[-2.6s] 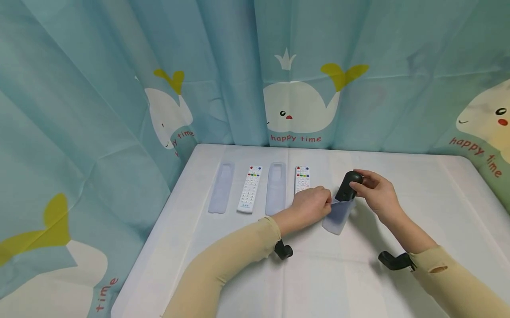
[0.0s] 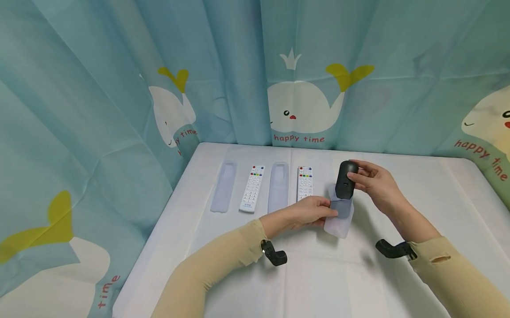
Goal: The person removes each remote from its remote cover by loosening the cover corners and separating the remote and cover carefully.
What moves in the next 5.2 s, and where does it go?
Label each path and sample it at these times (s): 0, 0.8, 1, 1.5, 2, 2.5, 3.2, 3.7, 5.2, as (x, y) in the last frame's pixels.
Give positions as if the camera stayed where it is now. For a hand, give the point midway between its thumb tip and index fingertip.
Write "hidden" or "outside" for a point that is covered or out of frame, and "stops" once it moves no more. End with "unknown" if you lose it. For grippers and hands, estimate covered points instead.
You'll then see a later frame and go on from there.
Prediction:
translucent silicone remote cover: (339, 215) (341, 214) (340, 215) (340, 217) (336, 218) (334, 215) (333, 220) (332, 222) (329, 228)

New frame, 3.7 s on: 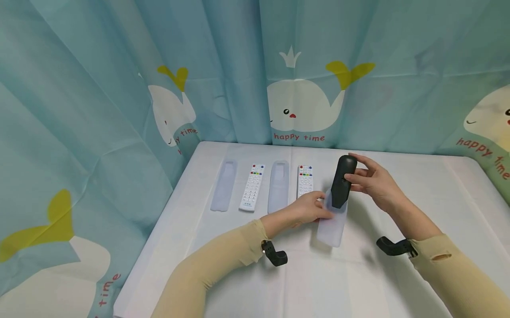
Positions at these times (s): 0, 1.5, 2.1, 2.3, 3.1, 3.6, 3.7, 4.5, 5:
black remote control: (343, 182) hidden (369, 171) (369, 172) (373, 172) (373, 181) (371, 184) (369, 197) (370, 198)

